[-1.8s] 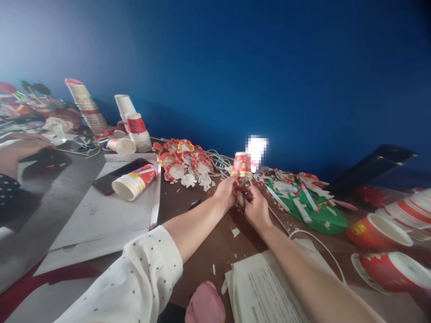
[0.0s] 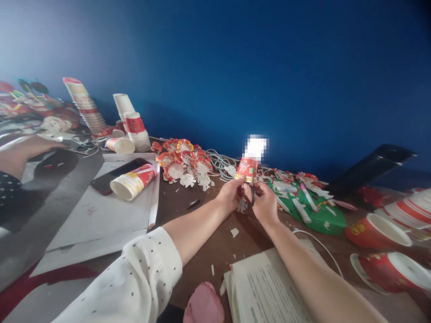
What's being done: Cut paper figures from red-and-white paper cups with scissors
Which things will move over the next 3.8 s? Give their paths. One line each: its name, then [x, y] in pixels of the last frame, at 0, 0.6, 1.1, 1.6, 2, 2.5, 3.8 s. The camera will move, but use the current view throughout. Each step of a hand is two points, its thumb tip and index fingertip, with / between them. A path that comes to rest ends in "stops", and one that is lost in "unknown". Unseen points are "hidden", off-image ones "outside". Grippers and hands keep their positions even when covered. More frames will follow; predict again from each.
red-and-white paper cup: [247, 170] [248, 170] [246, 168] [242, 165] [239, 163] [241, 163] [244, 166]
black-handled scissors: [253, 187] [253, 186] [253, 185] [247, 191] stops
left hand: [245, 174]/[245, 184] [244, 175]/[244, 182] [239, 172]/[238, 177] unknown
right hand: [242, 186]/[247, 187] [243, 185]/[247, 186] [243, 186]/[248, 186] [236, 192]/[242, 191] [235, 196]/[240, 193] [236, 194]/[240, 193] [238, 192]/[243, 193]

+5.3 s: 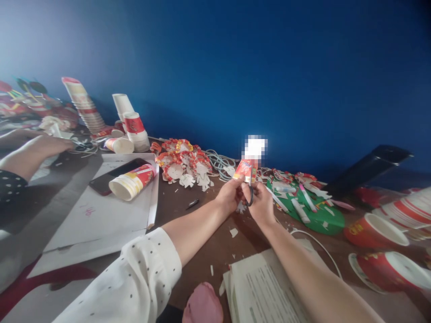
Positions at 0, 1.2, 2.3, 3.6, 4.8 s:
red-and-white paper cup: [246, 170] [245, 169] hidden [240, 168] [234, 165]
left hand: [242, 175]/[244, 186] [239, 173]/[238, 176] unknown

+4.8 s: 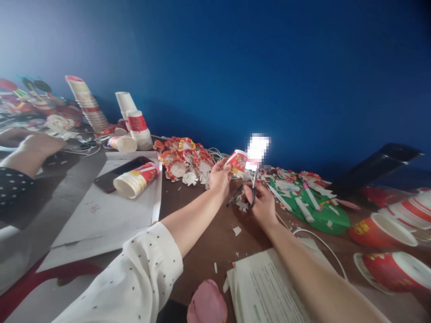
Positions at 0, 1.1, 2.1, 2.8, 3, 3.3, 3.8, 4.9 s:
red-and-white paper cup: [238, 163] [256, 167] [256, 167] [245, 157] [237, 154] [237, 152] [244, 157] [243, 158]
black-handled scissors: [254, 187] [280, 177] [279, 177] [264, 180] [254, 185] [249, 189] stops
left hand: [231, 164]/[226, 159] [253, 178]/[250, 172] [252, 175]/[251, 174] [244, 168]/[242, 163] [240, 164]/[236, 160] [238, 163]/[235, 159] [242, 167]/[241, 163] [242, 166]/[241, 163]
right hand: [243, 186]/[244, 186] [266, 175]/[270, 171] [265, 176]/[269, 172] [254, 178]/[256, 180] [243, 187]/[248, 186] [238, 194]/[244, 191] [239, 192]/[245, 192] [240, 190]/[243, 191]

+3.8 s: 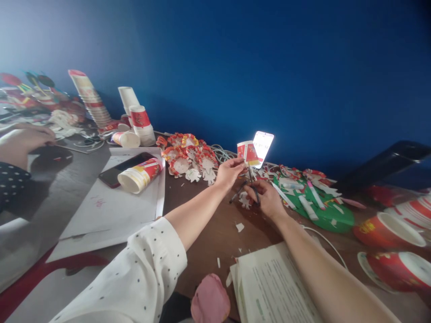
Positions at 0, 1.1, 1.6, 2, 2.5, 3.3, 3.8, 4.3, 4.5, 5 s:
red-and-white paper cup: [248, 153] [247, 154] [248, 154] [247, 155] [251, 157] [248, 159] [252, 165] [251, 165] [250, 165] [252, 168]
left hand: [246, 164]/[245, 160] [246, 163]/[245, 160] [246, 163]/[245, 160] [246, 163]/[245, 161] [247, 164]/[247, 164] [243, 162]/[243, 165] [248, 167]/[247, 171] stops

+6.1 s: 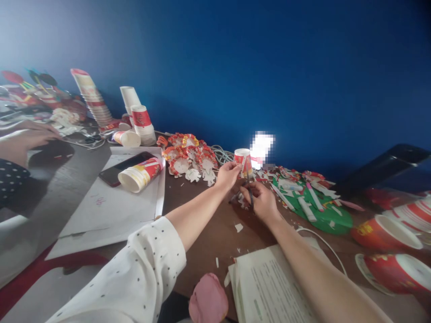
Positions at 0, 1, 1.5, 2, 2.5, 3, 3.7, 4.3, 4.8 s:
red-and-white paper cup: [243, 161] [254, 166] [248, 172] [255, 180] [251, 182] [260, 173] [238, 160] [242, 166] [242, 167]
black-handled scissors: [249, 188] [278, 176] [271, 177] [279, 176] [275, 175] [291, 177] [262, 180] stops
left hand: [243, 165]/[240, 169] [254, 167]/[253, 168] [250, 169]/[249, 163] [256, 179]/[256, 174] [253, 173]/[253, 173] [254, 170]/[257, 167] [239, 158]/[238, 160] [245, 163]/[243, 164] [248, 165]/[246, 167]
right hand: [240, 189]/[245, 189] [263, 176]/[268, 173] [256, 179]/[262, 176] [264, 176]/[270, 172] [260, 178]/[266, 174] [276, 170]/[281, 171] [256, 181]/[251, 179] [258, 187]/[251, 184] [260, 184]/[256, 185]

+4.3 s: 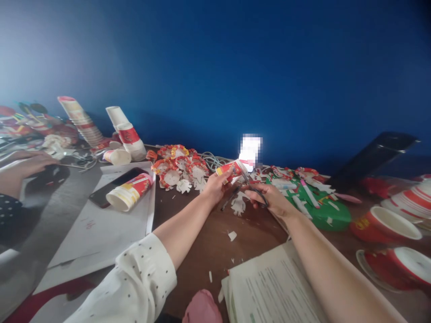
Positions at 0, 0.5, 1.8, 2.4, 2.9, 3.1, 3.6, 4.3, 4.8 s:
red-and-white paper cup: [230, 171] [231, 172] [229, 174] [230, 172] [231, 175] [231, 174] [233, 174] [233, 174] [236, 177]
left hand: [233, 168]/[232, 169] [235, 170]/[235, 171] [234, 170]/[233, 169] [234, 170]/[233, 170] [237, 171]/[236, 172] [237, 171]/[235, 171] [236, 172]/[235, 172] [237, 172]/[236, 172] [241, 176]/[240, 175]

